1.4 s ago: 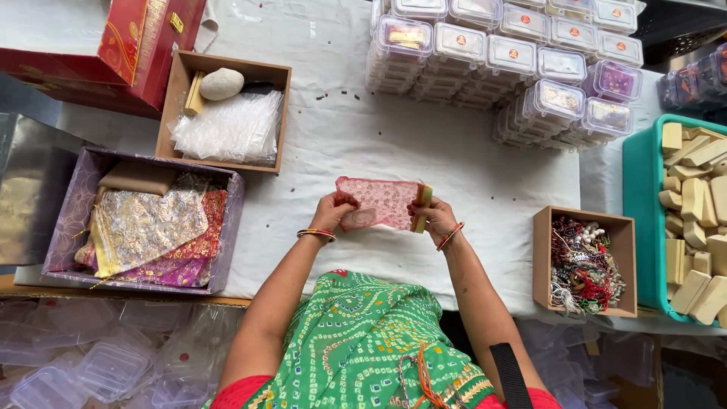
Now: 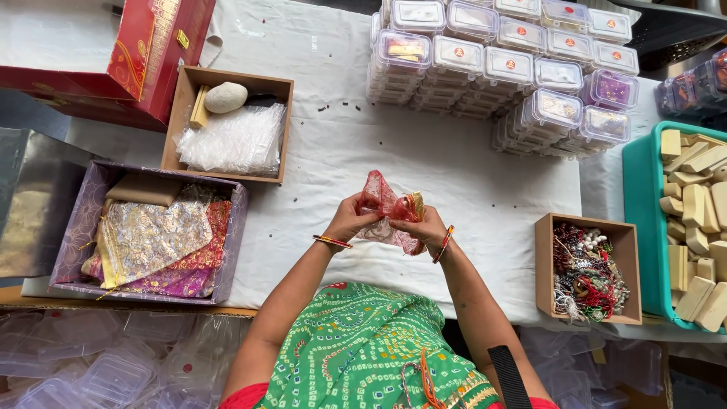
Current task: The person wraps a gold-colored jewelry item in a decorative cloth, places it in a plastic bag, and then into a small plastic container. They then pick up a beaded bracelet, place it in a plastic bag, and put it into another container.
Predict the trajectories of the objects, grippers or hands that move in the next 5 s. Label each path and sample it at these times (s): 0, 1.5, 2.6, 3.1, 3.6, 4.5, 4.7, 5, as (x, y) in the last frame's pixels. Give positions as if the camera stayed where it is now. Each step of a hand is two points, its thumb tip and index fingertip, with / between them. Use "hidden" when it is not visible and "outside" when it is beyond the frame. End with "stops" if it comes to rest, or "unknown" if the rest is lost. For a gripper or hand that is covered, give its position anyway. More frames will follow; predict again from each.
red and gold patterned cloth: (390, 212) (394, 222) (381, 219) (370, 222) (380, 234) (382, 211) (382, 212) (383, 219)
left hand: (382, 215)/(381, 205) (355, 218)/(357, 217) (356, 236)/(361, 221) (360, 220)/(360, 211) (359, 233)/(363, 223) (372, 203)/(379, 203) (375, 208)/(380, 205) (373, 203)/(379, 208)
right hand: (393, 222)/(395, 216) (427, 219)/(426, 216) (374, 237)/(366, 219) (379, 226)/(379, 214) (404, 230)/(398, 225) (386, 234)/(383, 224) (387, 232)/(385, 223) (399, 222)/(397, 220)

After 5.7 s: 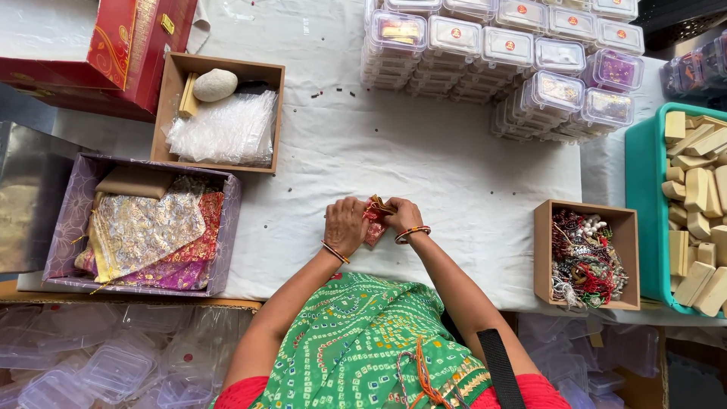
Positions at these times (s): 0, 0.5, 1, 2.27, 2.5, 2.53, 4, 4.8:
red and gold patterned cloth: (375, 220) (380, 221) (376, 226) (371, 224) (366, 221) (370, 216) (397, 211) (407, 193)
small clear plastic container with lid: hidden hidden hidden hidden hidden hidden (232, 242) (349, 198)
left hand: (367, 221)/(362, 209) (374, 226)/(377, 219) (367, 221)/(373, 218) (367, 230)/(363, 215) (310, 214)/(311, 210) (290, 211)/(292, 206) (217, 234)/(212, 216) (335, 198)/(328, 185)
right hand: (384, 219)/(385, 211) (387, 206)/(389, 208) (381, 213)/(385, 211) (380, 230)/(379, 217) (379, 220)/(379, 208) (380, 216)/(381, 206) (408, 210)/(409, 205) (416, 198)/(422, 190)

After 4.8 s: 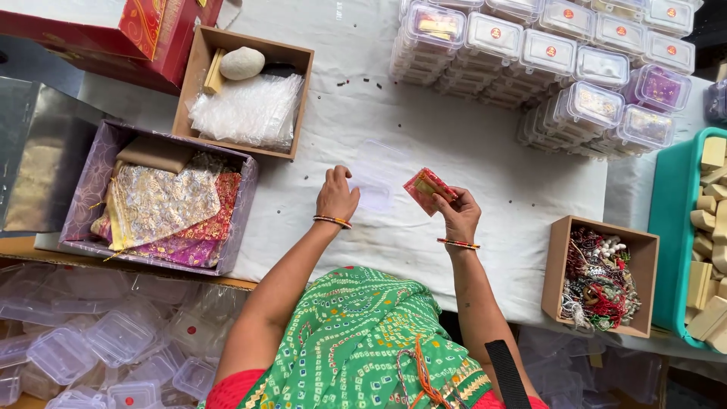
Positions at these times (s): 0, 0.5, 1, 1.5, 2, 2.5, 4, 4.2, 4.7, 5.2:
red and gold patterned cloth: (427, 190) (381, 190) (374, 184) (381, 196) (380, 200) (379, 200) (372, 214) stops
small clear plastic container with lid: (370, 191) (370, 203) (372, 204) (372, 204) (372, 204) (372, 204) (371, 215) (371, 215) (373, 213) (371, 221)
left hand: (353, 187)/(347, 174) (367, 216)/(360, 185) (368, 193)/(359, 183) (373, 209)/(368, 198) (374, 202)/(374, 193) (371, 202)/(373, 196) (361, 201)/(356, 170) (359, 205)/(355, 164) (358, 220)/(351, 171) (354, 236)/(367, 203)
right hand: (436, 196)/(443, 189) (390, 202)/(388, 199) (390, 208)/(387, 206) (392, 190)/(392, 183) (390, 204)/(393, 194) (383, 203)/(389, 195) (384, 206)/(398, 181) (382, 214)/(411, 178) (383, 219)/(422, 179) (382, 240)/(385, 220)

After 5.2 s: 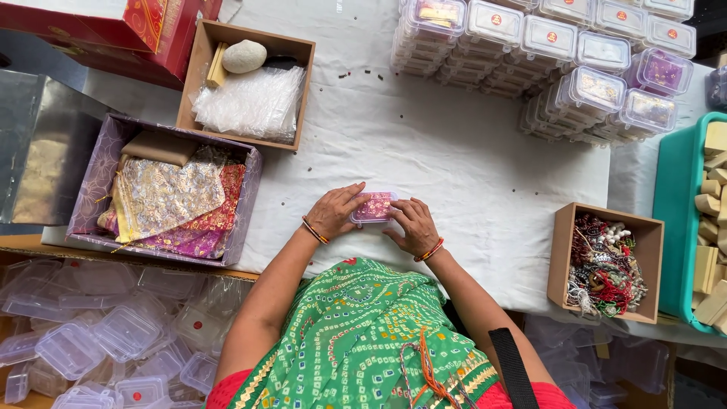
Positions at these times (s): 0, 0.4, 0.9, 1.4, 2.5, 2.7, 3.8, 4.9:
red and gold patterned cloth: (374, 207) (380, 209) (385, 209) (390, 208) (382, 211) (381, 209) (467, 150) (498, 110)
small clear plastic container with lid: (374, 208) (380, 209) (384, 210) (389, 208) (382, 211) (381, 209) (468, 150) (497, 110)
left hand: (356, 229)/(369, 195) (373, 221)/(376, 191) (372, 221)/(379, 198) (376, 219)/(382, 197) (374, 221)/(379, 199) (376, 219)/(379, 197) (377, 219)/(368, 177) (380, 223)/(372, 180)
right hand: (384, 232)/(388, 212) (394, 219)/(400, 190) (395, 223)/(400, 199) (398, 221)/(406, 197) (395, 227)/(403, 189) (396, 223)/(395, 206) (463, 167)/(468, 157) (475, 129)/(494, 119)

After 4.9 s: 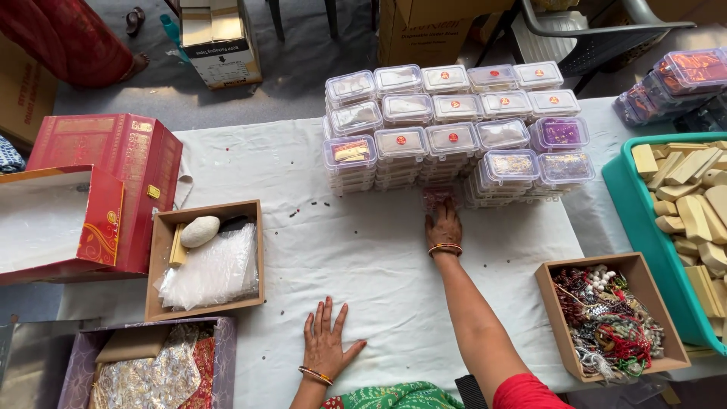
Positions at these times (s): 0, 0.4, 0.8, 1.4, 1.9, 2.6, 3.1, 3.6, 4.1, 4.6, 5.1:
dark beaded bracelet with red tassel: hidden hidden hidden hidden hidden (595, 268) (522, 290) (463, 296) (436, 299) (428, 314) (424, 322)
left hand: (366, 343)/(345, 303) (366, 337)/(348, 299) (362, 332)/(343, 294) (412, 376)/(420, 349) (410, 384)/(413, 344) (345, 310)/(326, 286) (474, 315)/(468, 279) (432, 295)/(432, 287) (417, 293)/(423, 301) (424, 310)/(424, 306) (426, 315)/(422, 311)
right hand: (428, 215)/(441, 201) (404, 284)/(418, 252) (485, 302)/(516, 281) (364, 344)/(354, 323) (423, 296)/(424, 271) (597, 265)/(600, 260) (532, 286)/(521, 272) (463, 287)/(453, 282) (469, 270)/(461, 270) (432, 314)/(420, 290) (435, 312)/(424, 295)

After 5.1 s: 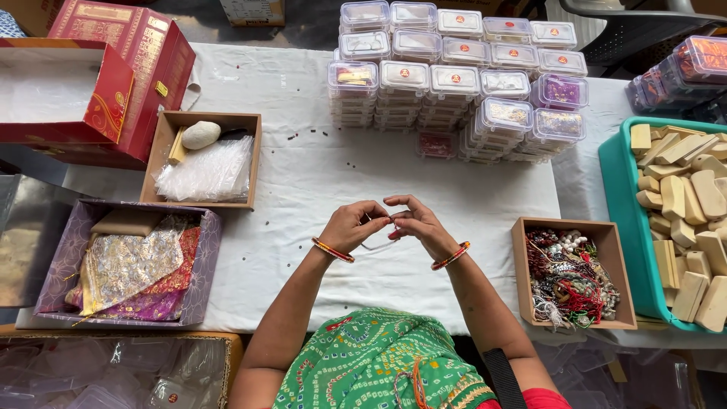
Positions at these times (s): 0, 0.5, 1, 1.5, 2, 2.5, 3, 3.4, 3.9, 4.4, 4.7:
dark beaded bracelet with red tassel: (384, 228) (380, 225) (380, 224) (378, 228) (379, 226) (378, 226) (378, 227) (376, 228) (373, 229) (365, 227) (368, 225)
left hand: (386, 221)/(384, 220) (377, 219)/(375, 221) (375, 219)/(375, 219) (375, 219)/(376, 219) (374, 222)/(375, 221) (373, 224)/(373, 221) (373, 224)/(373, 222) (374, 225)/(375, 222) (364, 223)/(363, 223) (358, 221)/(357, 221) (363, 216)/(362, 217)
right hand: (395, 220)/(389, 205) (384, 222)/(388, 216) (382, 223)/(384, 217) (387, 221)/(387, 219) (386, 223)/(387, 222) (386, 224)/(387, 222) (384, 224)/(386, 223) (381, 226)/(379, 220) (387, 223)/(386, 222) (377, 222)/(378, 221) (377, 220)/(378, 215)

